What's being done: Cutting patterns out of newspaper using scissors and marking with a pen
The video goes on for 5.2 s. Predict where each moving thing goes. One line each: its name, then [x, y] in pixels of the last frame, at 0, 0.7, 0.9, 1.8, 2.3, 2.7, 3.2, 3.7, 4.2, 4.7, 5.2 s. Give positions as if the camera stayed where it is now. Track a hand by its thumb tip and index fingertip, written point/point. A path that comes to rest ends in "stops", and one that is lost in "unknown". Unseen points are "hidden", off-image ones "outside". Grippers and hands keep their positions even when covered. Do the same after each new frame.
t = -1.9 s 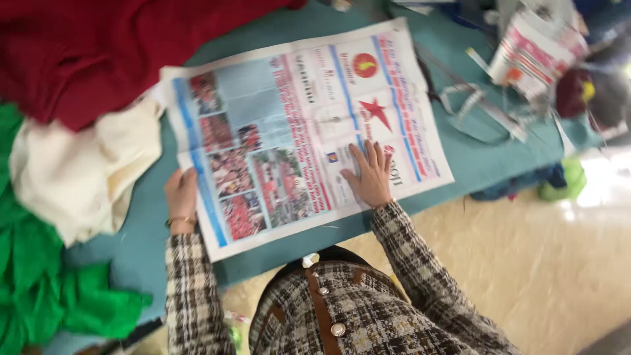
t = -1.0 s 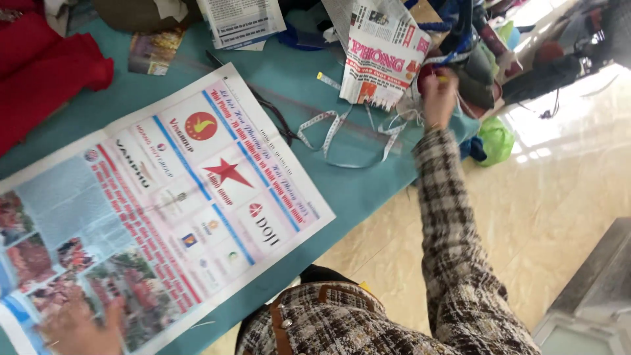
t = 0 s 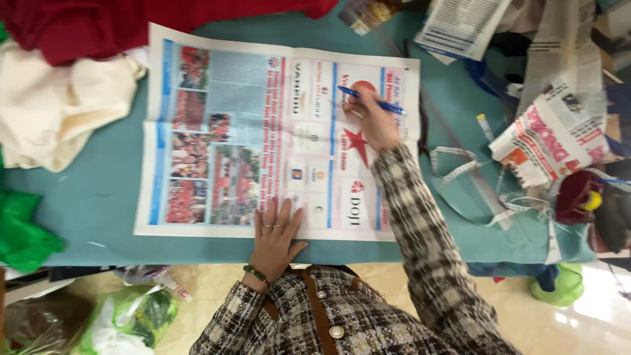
blue ballpoint pen: [371, 100] [344, 53] [323, 52] [349, 44] [348, 46] [353, 48] [350, 46] [352, 49] [349, 53] [350, 56] [366, 63]
left hand: [310, 242]/[303, 208] [163, 212]/[143, 197] [164, 208]/[146, 194] stops
right hand: [362, 90]/[354, 87] [325, 46]/[330, 53] [330, 59]/[318, 34] [330, 38]/[335, 47] [332, 38]/[337, 47] [336, 40]/[340, 51] [334, 38]/[338, 48] [338, 41]/[342, 51] [331, 45]/[335, 56] [335, 48]/[339, 59] [350, 46]/[356, 64]

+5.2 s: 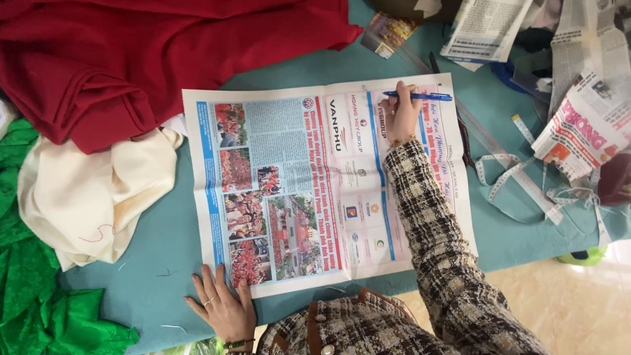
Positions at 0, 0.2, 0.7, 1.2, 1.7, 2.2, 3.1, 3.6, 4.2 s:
blue ballpoint pen: [418, 96] [427, 97] [397, 86] [394, 96] stops
right hand: [399, 81]/[407, 98] [414, 82]/[411, 90] [377, 83]/[381, 87] [374, 92]/[380, 98] stops

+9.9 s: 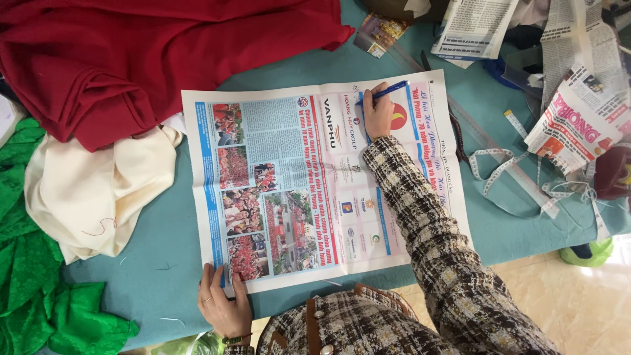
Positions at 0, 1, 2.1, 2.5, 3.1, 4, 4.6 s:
blue ballpoint pen: [383, 93] [384, 93] [394, 90] [432, 135] [463, 163] [478, 146] [474, 147]
left hand: [234, 275]/[221, 268] [235, 274]/[221, 268] [236, 274]/[223, 268] [236, 276]/[224, 268] [236, 282]/[224, 275] [357, 264]/[340, 248] [368, 256]/[352, 236]
right hand: [368, 89]/[372, 96] [369, 87]/[372, 93] [380, 84]/[379, 89] [430, 119]/[424, 120] [459, 159]/[465, 152] [457, 144]/[481, 137] [458, 144]/[477, 138]

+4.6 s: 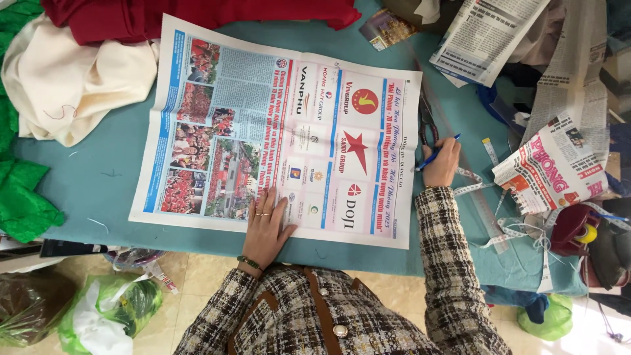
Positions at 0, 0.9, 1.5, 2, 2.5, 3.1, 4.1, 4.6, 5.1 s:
printed newspaper sheet: [283, 143] [282, 139] [358, 124] [331, 128] [297, 122] [295, 128] [317, 139] [331, 149] [296, 139]
blue ballpoint pen: [435, 155] [419, 129] [478, 203] [452, 229] [421, 235] [416, 237] [465, 183] [508, 177] [492, 213]
left hand: [298, 224]/[287, 198] [290, 233]/[288, 203] [288, 228]/[288, 200] [358, 206]/[360, 179] [435, 181]/[418, 163] [407, 133]/[408, 137] [418, 197]/[417, 190] [151, 134]/[139, 122] [78, 194]/[79, 199]
right hand: [422, 149]/[439, 146] [408, 121]/[423, 120] [482, 183]/[486, 194] [446, 200]/[450, 222] [406, 207]/[415, 230] [401, 212]/[407, 232] [448, 170]/[451, 171] [500, 152]/[510, 163] [501, 188]/[502, 203]

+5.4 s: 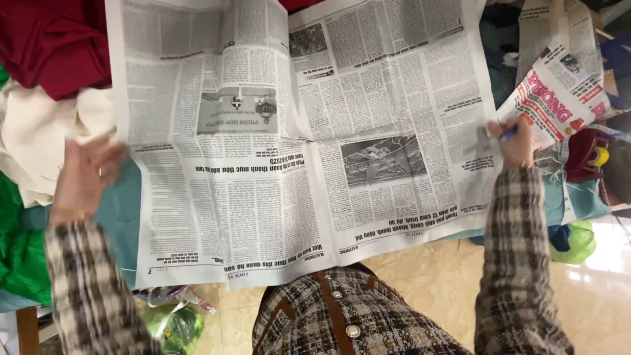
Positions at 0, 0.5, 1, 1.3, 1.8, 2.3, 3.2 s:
printed newspaper sheet: [306, 141] [308, 140] [323, 131] [335, 126] [311, 138] [315, 141] [339, 137]
blue ballpoint pen: [510, 132] [492, 72] [546, 105] [560, 107] [516, 104] [491, 93] [374, 181]
left hand: [66, 141]/[109, 135] [155, 103]/[136, 111] [200, 103]/[208, 114] [184, 88]/[184, 92] unknown
right hand: [490, 121]/[505, 125] [486, 67]/[495, 69] [564, 77]/[558, 96] [589, 77]/[581, 98] [537, 90]/[525, 94] [495, 91]/[494, 84] [369, 174]/[370, 158]

